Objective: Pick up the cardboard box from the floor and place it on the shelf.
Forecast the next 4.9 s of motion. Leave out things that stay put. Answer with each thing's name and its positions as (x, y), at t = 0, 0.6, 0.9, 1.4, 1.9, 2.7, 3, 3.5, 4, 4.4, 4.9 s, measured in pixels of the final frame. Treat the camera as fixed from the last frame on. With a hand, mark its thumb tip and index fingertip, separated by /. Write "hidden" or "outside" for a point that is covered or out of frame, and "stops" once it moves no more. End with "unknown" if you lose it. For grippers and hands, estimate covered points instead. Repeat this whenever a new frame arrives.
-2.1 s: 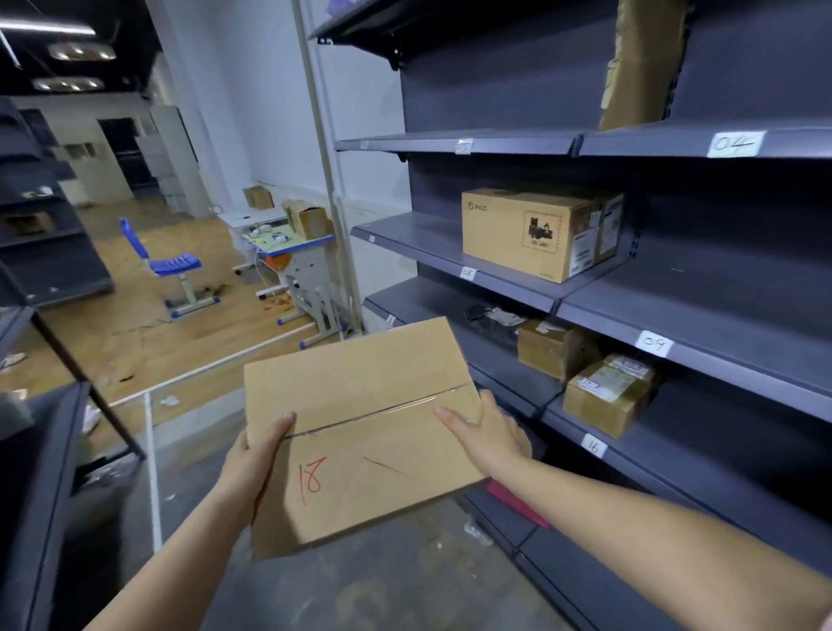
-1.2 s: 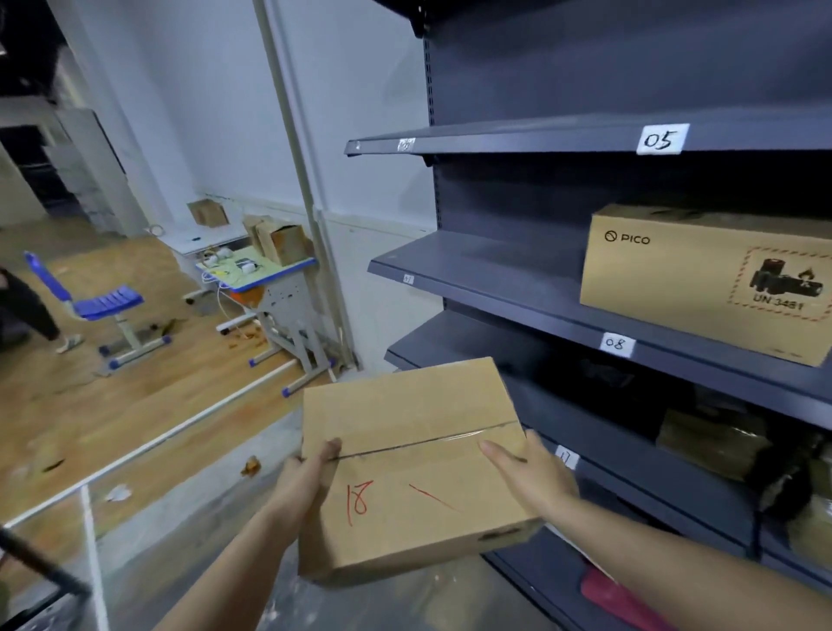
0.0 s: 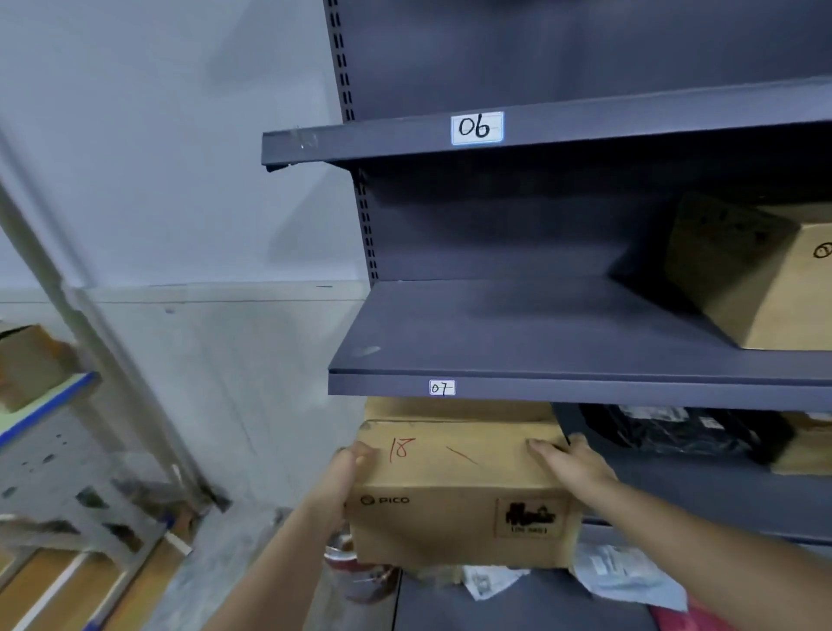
large PICO cardboard box marked 18 in red: (463, 487) (447, 456) (448, 444) (455, 442) (456, 446) (489, 579) (489, 579) hidden hidden hidden hidden
left hand: (376, 449)/(379, 454) (380, 412)/(386, 413) (381, 393)/(386, 399) (387, 391)/(391, 396) (385, 407)/(380, 415) (589, 447)/(580, 455) outside unknown
right hand: (531, 434)/(568, 432) (513, 402)/(540, 394) (511, 389)/(530, 398) (520, 389)/(536, 400) (522, 414)/(534, 423) (668, 487)/(686, 436) outside unknown

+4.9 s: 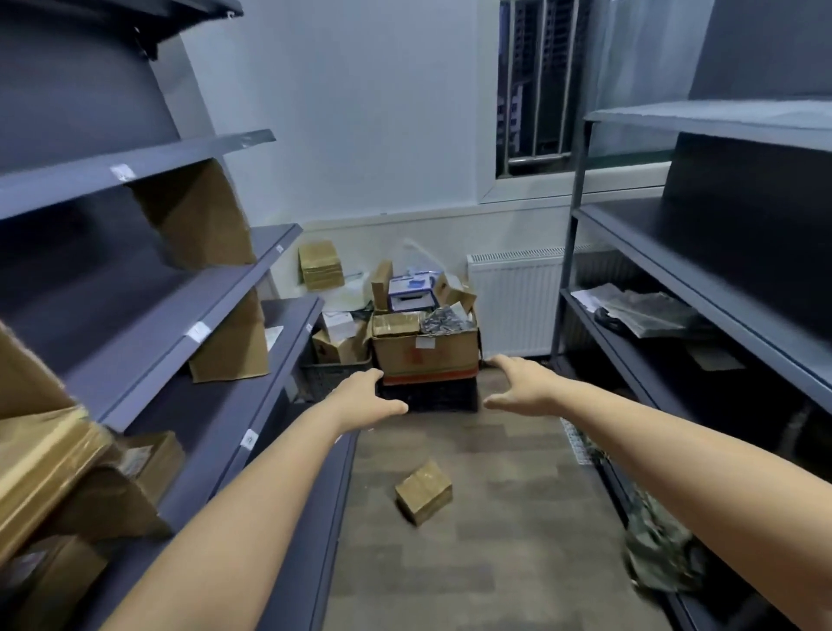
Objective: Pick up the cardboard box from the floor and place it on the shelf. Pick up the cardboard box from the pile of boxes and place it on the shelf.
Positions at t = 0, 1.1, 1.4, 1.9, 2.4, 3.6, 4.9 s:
small clear-taped cardboard parcel labeled 15: (424, 492) (424, 492) (424, 492) (425, 492) (425, 472) (438, 322) (419, 259)
left hand: (409, 401)/(382, 366) (413, 396)/(398, 387) (415, 428)/(400, 418) (408, 478)/(401, 483) (415, 461)/(411, 466) (418, 293)/(407, 310) (393, 231)/(393, 238)
right hand: (482, 400)/(486, 357) (439, 393)/(442, 378) (437, 429)/(438, 414) (434, 471)/(440, 459) (434, 453)/(443, 451) (455, 290)/(458, 297) (426, 221)/(427, 239)

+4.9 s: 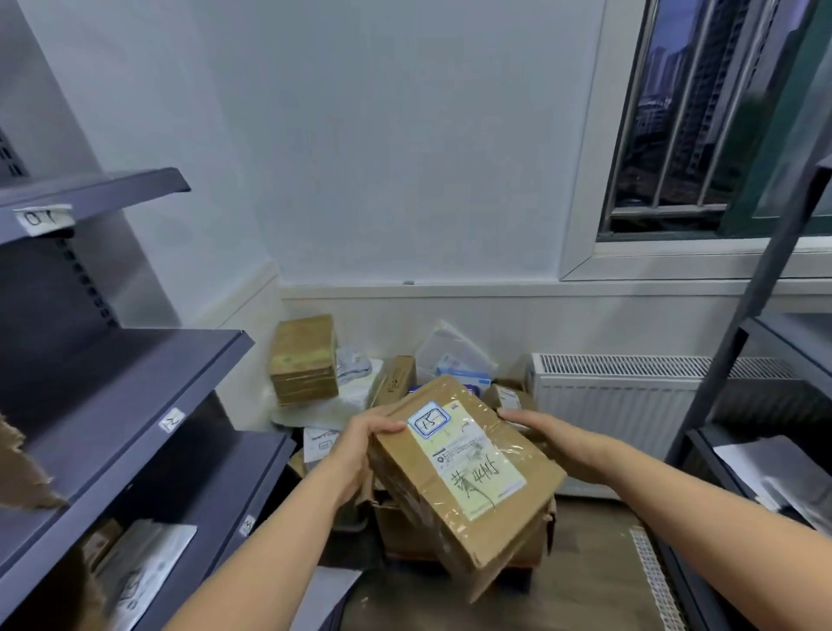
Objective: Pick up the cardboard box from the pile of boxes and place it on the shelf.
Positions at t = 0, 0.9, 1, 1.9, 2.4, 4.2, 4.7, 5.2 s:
small clear-taped cardboard parcel labeled 15: (465, 481) (419, 370) (409, 382) outside outside hidden hidden hidden
left hand: (408, 431)/(410, 422) (388, 390)/(369, 389) (373, 404)/(353, 405) outside outside unknown
right hand: (491, 413)/(487, 430) (422, 366)/(402, 360) (409, 378)/(384, 372) outside/(261, 627) outside unknown

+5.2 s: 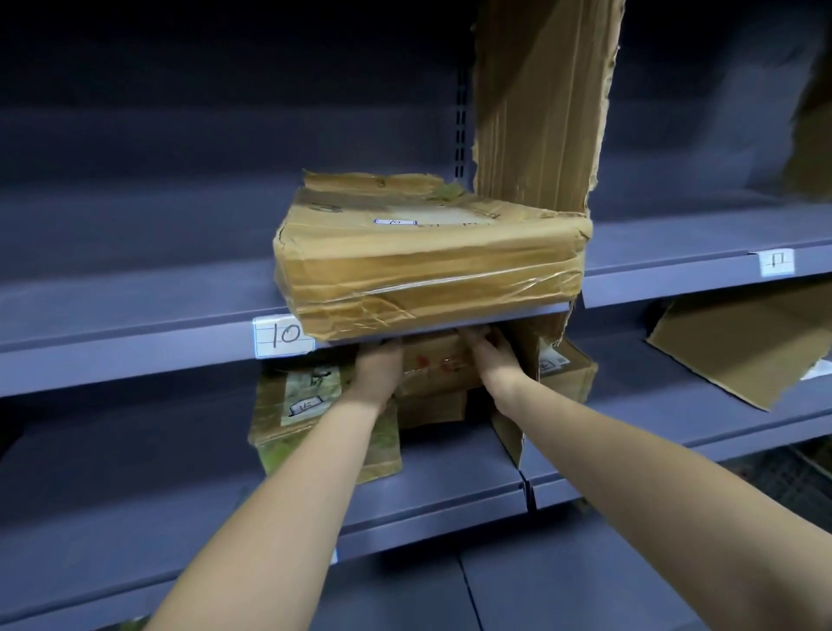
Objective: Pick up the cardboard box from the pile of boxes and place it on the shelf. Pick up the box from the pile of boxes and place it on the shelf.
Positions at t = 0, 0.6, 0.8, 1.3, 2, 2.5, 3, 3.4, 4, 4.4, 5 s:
left hand: (392, 339)/(397, 344) (386, 329)/(384, 335) (384, 353)/(383, 360) (694, 342)/(662, 345) outside outside outside outside outside outside outside
right hand: (458, 319)/(472, 328) (466, 324)/(479, 331) (479, 339)/(489, 340) (722, 326)/(694, 333) outside unknown

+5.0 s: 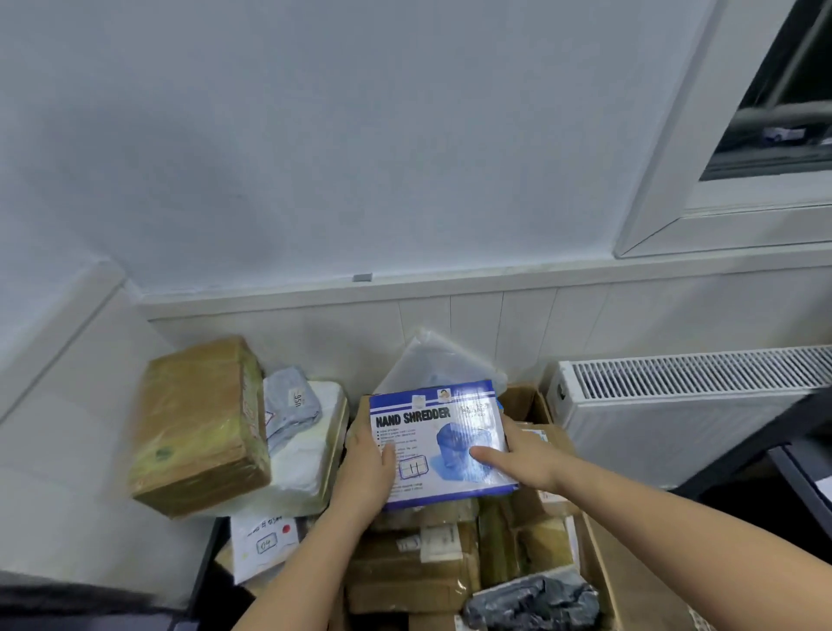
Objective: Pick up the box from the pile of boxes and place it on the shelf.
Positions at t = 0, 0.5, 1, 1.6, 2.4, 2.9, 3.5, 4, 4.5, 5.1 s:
blue and white hand shredder box: (439, 442) (376, 339) (230, 348) outside hidden hidden hidden hidden hidden hidden
left hand: (391, 438)/(382, 419) (303, 346)/(285, 344) (102, 397)/(6, 354) unknown
right hand: (470, 448)/(474, 413) (420, 340)/(433, 283) (287, 319)/(283, 268) outside unknown

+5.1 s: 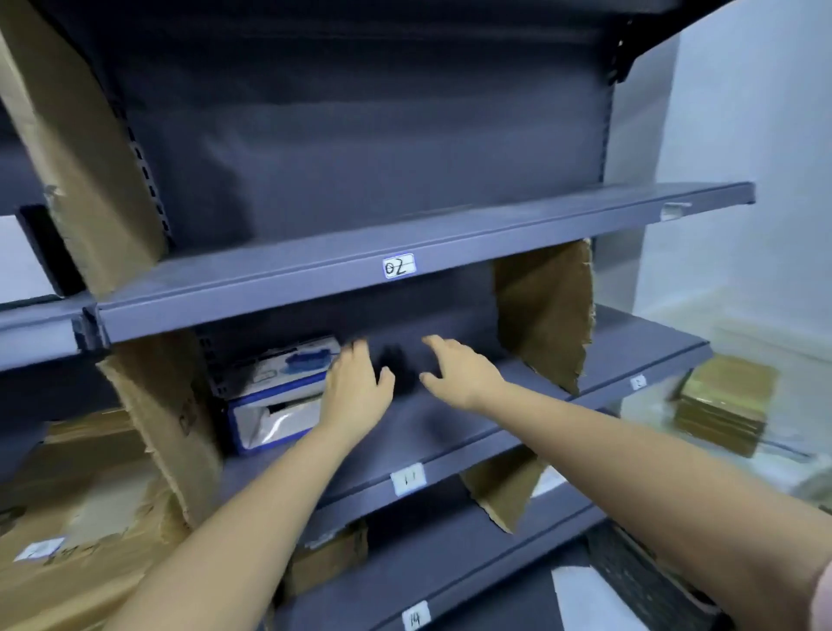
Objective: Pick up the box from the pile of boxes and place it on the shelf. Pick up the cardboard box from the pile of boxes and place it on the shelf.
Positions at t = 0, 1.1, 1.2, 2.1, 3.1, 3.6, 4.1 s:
brown cardboard box wrapped in yellowish tape: (725, 405) (725, 405) (725, 405) (725, 404) (731, 404) (805, 352) outside
left hand: (381, 370)/(364, 345) outside/(817, 385) outside/(820, 390) (739, 387)/(708, 374) (764, 371)/(718, 370) outside/(800, 324) outside
right hand: (422, 372)/(425, 333) outside outside (810, 403)/(820, 399) (786, 379)/(802, 383) outside outside

